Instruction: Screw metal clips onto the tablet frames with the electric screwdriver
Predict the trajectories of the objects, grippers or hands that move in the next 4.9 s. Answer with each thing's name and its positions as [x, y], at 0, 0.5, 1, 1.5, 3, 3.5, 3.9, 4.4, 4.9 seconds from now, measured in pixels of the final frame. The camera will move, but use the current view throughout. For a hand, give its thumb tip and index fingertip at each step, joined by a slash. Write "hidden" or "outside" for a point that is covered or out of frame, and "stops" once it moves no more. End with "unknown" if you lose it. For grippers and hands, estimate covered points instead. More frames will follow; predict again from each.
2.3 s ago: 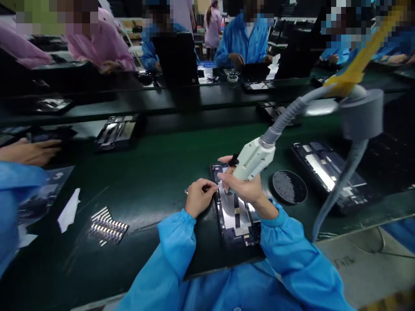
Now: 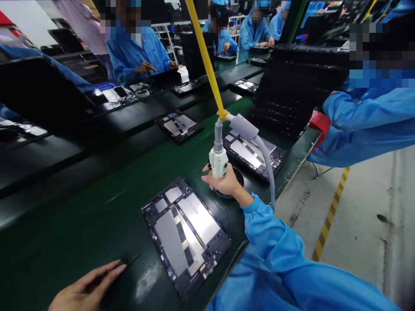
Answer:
white electric screwdriver: [219, 162] [159, 193] [129, 200] [128, 208] hidden [169, 199] [223, 148] [215, 153] [215, 153]
black tablet frame: [179, 126] [179, 126] [179, 126] [179, 126] [149, 139] [156, 165] [170, 232] [174, 231] [175, 238]
right hand: [200, 179]/[204, 173] [116, 237]/[117, 216] [103, 238]/[104, 224] [104, 244]/[109, 235] [145, 259]/[150, 236] [168, 212]/[172, 205] [203, 163]/[209, 159] [199, 167]/[202, 163] [199, 167]/[202, 160]

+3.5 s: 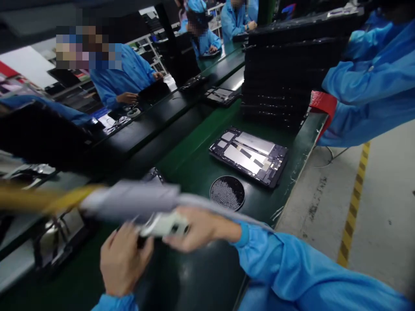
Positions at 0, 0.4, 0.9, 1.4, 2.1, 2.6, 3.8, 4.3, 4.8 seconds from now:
white electric screwdriver: [165, 226] [223, 151] [219, 155] [222, 153] [191, 178] [177, 189] [241, 150] [222, 161] [234, 155]
black tablet frame: [148, 192] [178, 254] [182, 251] [181, 261] stops
left hand: [147, 234]/[144, 215] [188, 304]/[186, 288] [198, 307]/[206, 297] outside/[148, 310] [157, 254]/[160, 255] [162, 253]/[159, 252] outside unknown
right hand: [166, 241]/[169, 233] [197, 179]/[203, 173] [194, 183]/[197, 177] [194, 184]/[196, 175] [90, 300]/[96, 269] [106, 282]/[107, 266] [196, 194]/[205, 183] [196, 190]/[203, 183] [192, 194]/[194, 182]

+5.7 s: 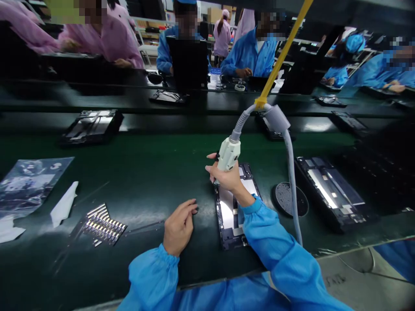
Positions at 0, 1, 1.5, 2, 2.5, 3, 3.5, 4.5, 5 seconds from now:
white electric screwdriver: [228, 155] [238, 171] [265, 174] [296, 179] [263, 167] stops
black tablet frame: [237, 206] [192, 154] [167, 125] stops
round black dish of screws: [290, 200] [290, 200] [290, 200] [247, 196] [201, 191] [198, 194] stops
left hand: [188, 210]/[198, 208] [213, 196]/[222, 187] [253, 171]/[241, 170] unknown
right hand: [206, 167]/[207, 159] [228, 182]/[232, 176] unknown

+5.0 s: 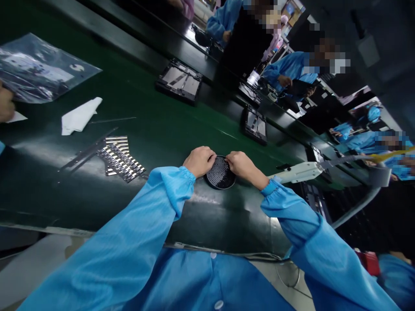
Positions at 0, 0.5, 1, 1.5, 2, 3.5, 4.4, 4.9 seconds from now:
right hand: [227, 160]/[227, 163] [226, 163]/[225, 164] [228, 163]/[226, 165] [221, 166]/[223, 162] [231, 164]/[227, 166] [238, 215]/[234, 214] [237, 213]/[233, 215] [256, 180]/[249, 176]

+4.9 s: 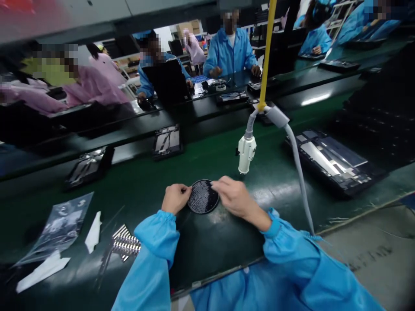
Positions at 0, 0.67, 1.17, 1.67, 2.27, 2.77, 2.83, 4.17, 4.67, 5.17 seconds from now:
white electric screwdriver: [246, 154] [277, 144] [255, 144] [269, 139] [291, 144] [271, 161] [269, 162] [216, 170] [182, 177] [181, 182]
black tablet frame: [167, 141] [167, 141] [175, 148] [182, 155] [214, 210] [218, 213] stops
round black dish of screws: [203, 197] [254, 193] stops
left hand: [192, 187]/[192, 194] [210, 184]/[212, 185] unknown
right hand: [219, 188]/[213, 189] [263, 150]/[263, 145] [258, 154]/[255, 149] [261, 150]/[263, 138] [262, 154]/[267, 152] [245, 172]/[249, 165] [244, 172]/[248, 165] [185, 192]/[189, 178] [163, 199]/[165, 186] [162, 204]/[170, 193]

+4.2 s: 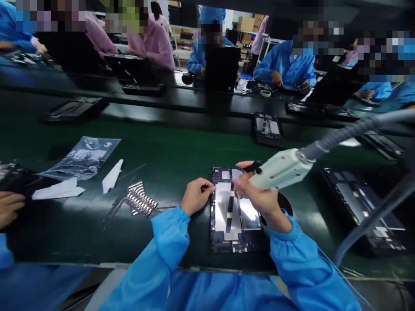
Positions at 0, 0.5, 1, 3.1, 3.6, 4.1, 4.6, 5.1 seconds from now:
white electric screwdriver: [279, 170] [225, 161] [223, 166] [324, 193] [311, 193] [348, 196] [317, 176] [236, 154]
strip of metal clips: [141, 202] [141, 202] [141, 202] hidden hidden [178, 185] [182, 186] [182, 186]
right hand: [234, 177]/[238, 166] [199, 174]/[202, 163] [196, 178]/[204, 171] [290, 194]/[291, 188] [284, 193]/[285, 188] [300, 188]/[303, 181] [266, 182]/[270, 170] [210, 168]/[212, 162]

